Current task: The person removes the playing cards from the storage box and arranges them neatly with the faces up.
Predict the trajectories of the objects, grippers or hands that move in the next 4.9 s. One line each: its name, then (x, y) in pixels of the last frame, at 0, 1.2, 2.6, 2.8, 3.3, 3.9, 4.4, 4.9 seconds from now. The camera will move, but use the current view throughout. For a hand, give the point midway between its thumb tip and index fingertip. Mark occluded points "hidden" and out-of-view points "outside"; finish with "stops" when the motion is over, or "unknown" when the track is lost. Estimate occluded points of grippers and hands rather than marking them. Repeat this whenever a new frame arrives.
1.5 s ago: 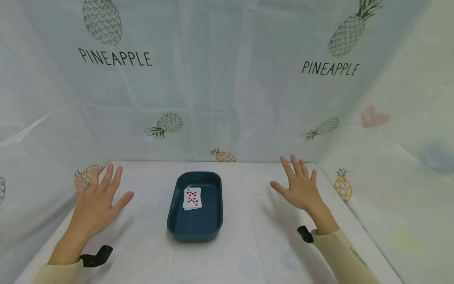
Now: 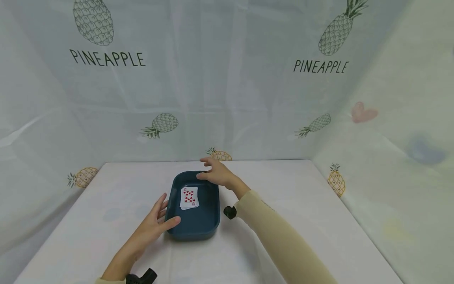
right hand: (198, 169) (188, 194) (187, 199) (188, 200) (189, 200) (188, 198) (187, 197) (192, 193)

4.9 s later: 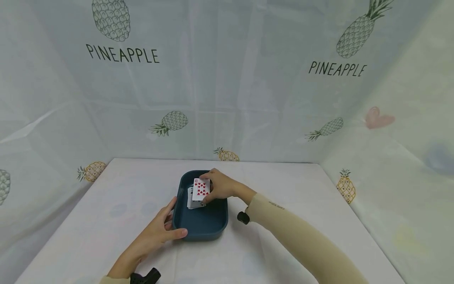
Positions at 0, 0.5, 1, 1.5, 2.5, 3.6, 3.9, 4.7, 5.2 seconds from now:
ten of hearts playing card: (201, 189) (222, 182) (247, 184) (247, 192) (245, 194) stops
right hand: (200, 192) (222, 184) (249, 186) (249, 194) (247, 197) (244, 184) (229, 176) (197, 189) (194, 195)

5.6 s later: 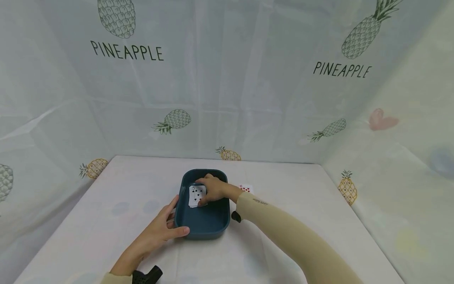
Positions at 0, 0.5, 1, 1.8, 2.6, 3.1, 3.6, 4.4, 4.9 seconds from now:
five of spades playing card: (197, 195) (198, 196) (197, 195) (200, 190) (239, 184) (259, 190) (261, 193) stops
right hand: (196, 195) (197, 197) (198, 197) (200, 193) (240, 186) (261, 192) (263, 196) stops

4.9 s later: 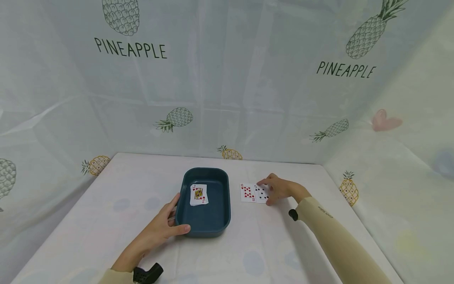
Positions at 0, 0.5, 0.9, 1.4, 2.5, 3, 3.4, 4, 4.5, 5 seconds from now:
right hand: (264, 197) (264, 197) (264, 197) (261, 190) (204, 184) (199, 194) stops

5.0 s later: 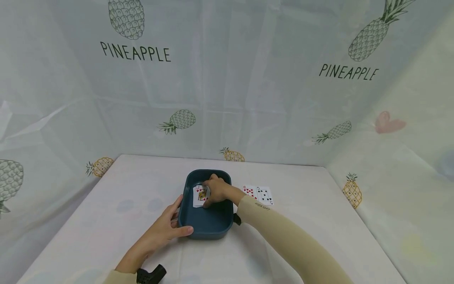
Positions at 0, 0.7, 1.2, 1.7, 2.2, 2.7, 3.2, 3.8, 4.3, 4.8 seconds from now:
jack of hearts playing card: (201, 195) (206, 191) (221, 186) (249, 185) (271, 188) (278, 194) stops
right hand: (202, 197) (205, 194) (222, 189) (251, 189) (274, 191) (281, 198) stops

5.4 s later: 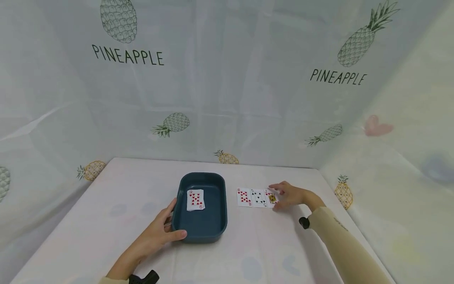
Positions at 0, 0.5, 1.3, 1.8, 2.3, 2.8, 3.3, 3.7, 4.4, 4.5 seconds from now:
nine of hearts playing card: (195, 200) (195, 200) (195, 200) (196, 199) (195, 200) (195, 200) (196, 199) (201, 193) (241, 182) (246, 184)
right hand: (275, 201) (248, 180) (198, 195) (196, 201) (196, 204) (197, 204) (197, 201) (202, 195) (244, 185) (250, 187)

